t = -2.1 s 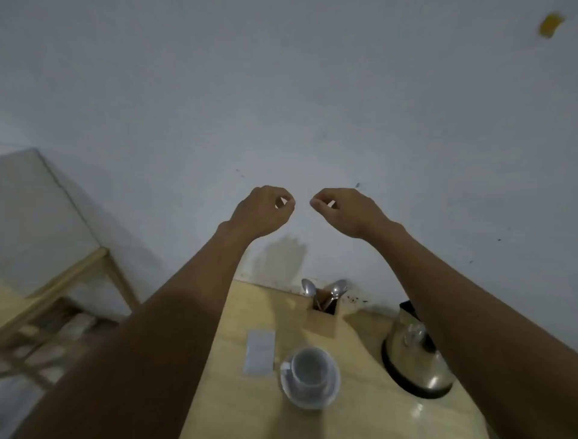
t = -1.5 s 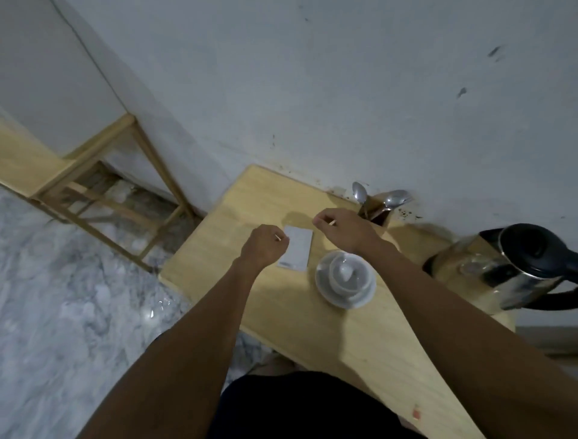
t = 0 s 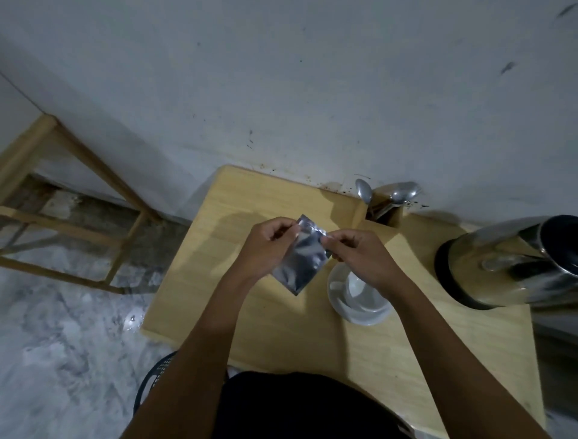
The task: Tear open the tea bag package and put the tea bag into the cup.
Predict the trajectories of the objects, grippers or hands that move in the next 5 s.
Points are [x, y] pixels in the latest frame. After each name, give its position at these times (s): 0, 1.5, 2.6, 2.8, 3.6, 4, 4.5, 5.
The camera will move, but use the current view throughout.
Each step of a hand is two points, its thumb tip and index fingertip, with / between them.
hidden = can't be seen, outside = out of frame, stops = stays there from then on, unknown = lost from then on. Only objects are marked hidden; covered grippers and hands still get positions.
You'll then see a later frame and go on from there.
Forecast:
silver foil tea packet: [301, 256] [305, 271] [308, 265] [308, 265] [299, 265] [306, 270] [312, 267] [296, 259]
left hand: [297, 227]/[305, 233] [309, 228]/[318, 241] [309, 221]/[314, 237] [311, 222]/[319, 236] [304, 223]/[313, 235] [312, 224]/[322, 229] [312, 225]/[325, 237] [291, 222]/[302, 227]
right hand: [324, 238]/[318, 245] [318, 227]/[317, 230] [319, 229]/[318, 223] [319, 231]/[318, 231] [314, 223]/[314, 226] [329, 220]/[328, 223] [347, 235]/[342, 235] [362, 253]/[356, 252]

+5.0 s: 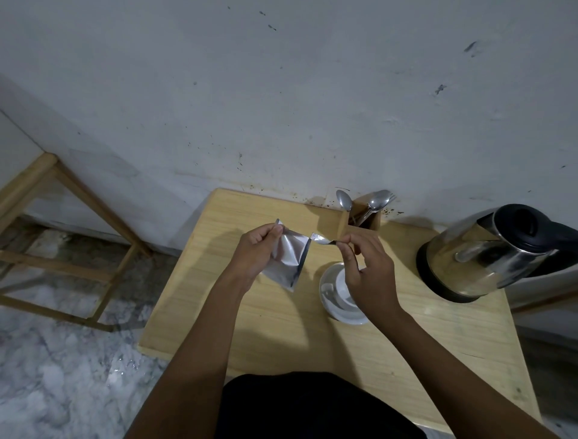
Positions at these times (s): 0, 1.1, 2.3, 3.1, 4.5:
silver foil tea packet: [287, 257] [276, 261] [380, 281] [373, 279] [365, 269]
narrow silver foil strip: [322, 239] [286, 284] stops
left hand: [280, 226]/[291, 230] [268, 235]/[274, 234] [384, 267]/[379, 279] [330, 290]/[335, 284] [344, 270]/[344, 273]
right hand: [344, 243]/[339, 244] [305, 254]/[301, 249] [395, 308]/[393, 296] [396, 279]/[394, 276] [386, 266]/[384, 264]

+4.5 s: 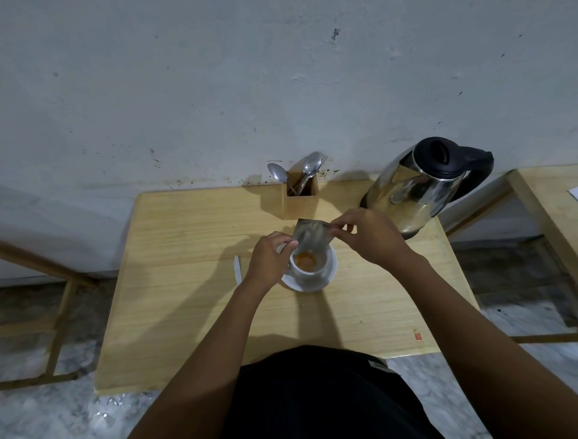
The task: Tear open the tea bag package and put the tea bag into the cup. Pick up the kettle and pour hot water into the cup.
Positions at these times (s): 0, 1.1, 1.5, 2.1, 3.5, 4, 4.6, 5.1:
silver foil tea packet: [312, 236] [312, 239] [316, 238] [316, 236] [244, 266] stops
left hand: [293, 243]/[295, 246] [296, 245]/[300, 248] [298, 243]/[301, 246] [298, 242]/[300, 245] [237, 262]/[223, 275] [255, 279]/[249, 266] [271, 262]/[266, 254] [289, 252]/[291, 254]
right hand: [330, 228]/[328, 226] [330, 233]/[329, 233] [335, 228]/[336, 228] [336, 229]/[337, 230] [299, 264]/[317, 230] [298, 268]/[309, 237] [314, 253]/[326, 231] [428, 221]/[418, 216]

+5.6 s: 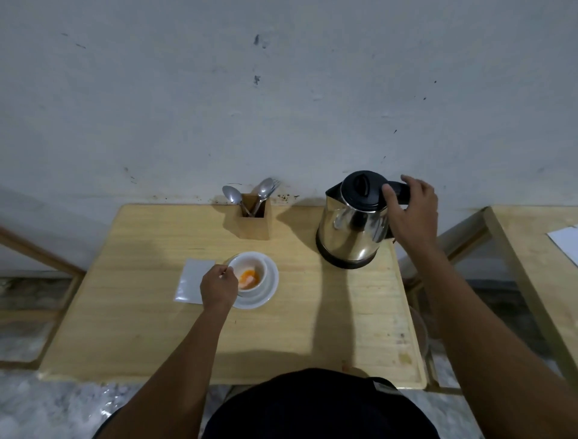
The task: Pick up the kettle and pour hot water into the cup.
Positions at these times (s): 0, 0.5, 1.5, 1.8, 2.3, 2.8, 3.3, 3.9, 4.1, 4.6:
steel kettle with black lid and handle: [355, 220] [356, 219] [342, 212] [323, 230] [310, 250] [308, 254] [311, 248] [317, 239] [318, 238] [322, 237]
right hand: [387, 187]/[400, 180] [389, 171]/[407, 205] [369, 158]/[395, 184] [323, 172]/[359, 184] [268, 217]/[286, 211] [249, 233]/[275, 222] [247, 233]/[273, 217] [248, 225]/[275, 205] stops

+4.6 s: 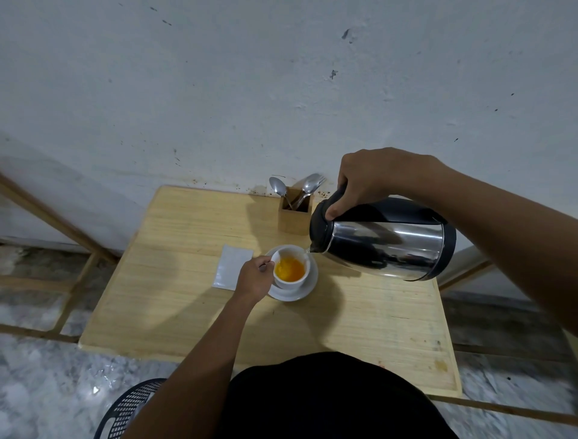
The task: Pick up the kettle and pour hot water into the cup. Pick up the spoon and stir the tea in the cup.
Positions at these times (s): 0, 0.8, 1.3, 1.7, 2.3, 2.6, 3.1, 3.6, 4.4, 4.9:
steel kettle with black lid and handle: [383, 238] [387, 235] [384, 235] [375, 244] [402, 235] [408, 224] [400, 222] [404, 224] stops
left hand: [271, 261]/[271, 257] [271, 261]/[271, 257] [271, 261]/[272, 257] [272, 262]/[272, 258] [269, 261]/[272, 260] [271, 262]/[269, 259] [269, 262]/[277, 271] [273, 262]/[272, 264] [273, 263]/[278, 266] [271, 262]/[271, 260]
right hand: [321, 215]/[346, 200] [322, 212]/[347, 198] [325, 213]/[350, 201] [342, 210]/[358, 206] [453, 186]/[456, 214] [462, 185]/[461, 208] [457, 185]/[456, 206] [461, 183]/[462, 210] [403, 197]/[401, 193] [297, 201]/[298, 208]

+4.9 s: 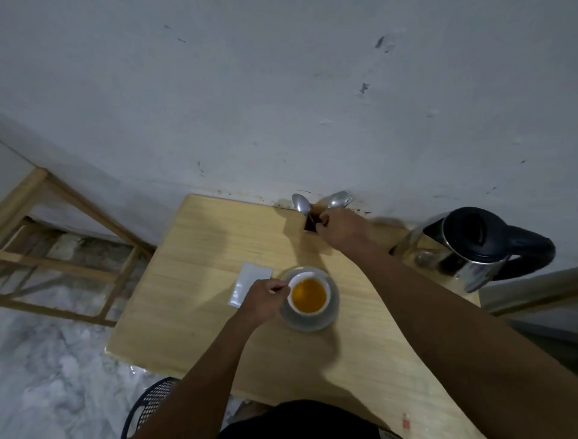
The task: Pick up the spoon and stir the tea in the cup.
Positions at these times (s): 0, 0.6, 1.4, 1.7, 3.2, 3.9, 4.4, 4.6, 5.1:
metal spoon: [306, 212] [313, 200] [332, 305] [323, 311] [315, 294] [312, 295] [326, 292] [333, 305] [339, 310]
right hand: [319, 223]/[320, 230] [311, 205]/[320, 215] [339, 316]/[331, 305] [334, 313]/[334, 306] [327, 281]/[329, 281] [322, 286]/[325, 284] [336, 294]/[333, 292] [342, 320]/[339, 306] [345, 330]/[344, 316]

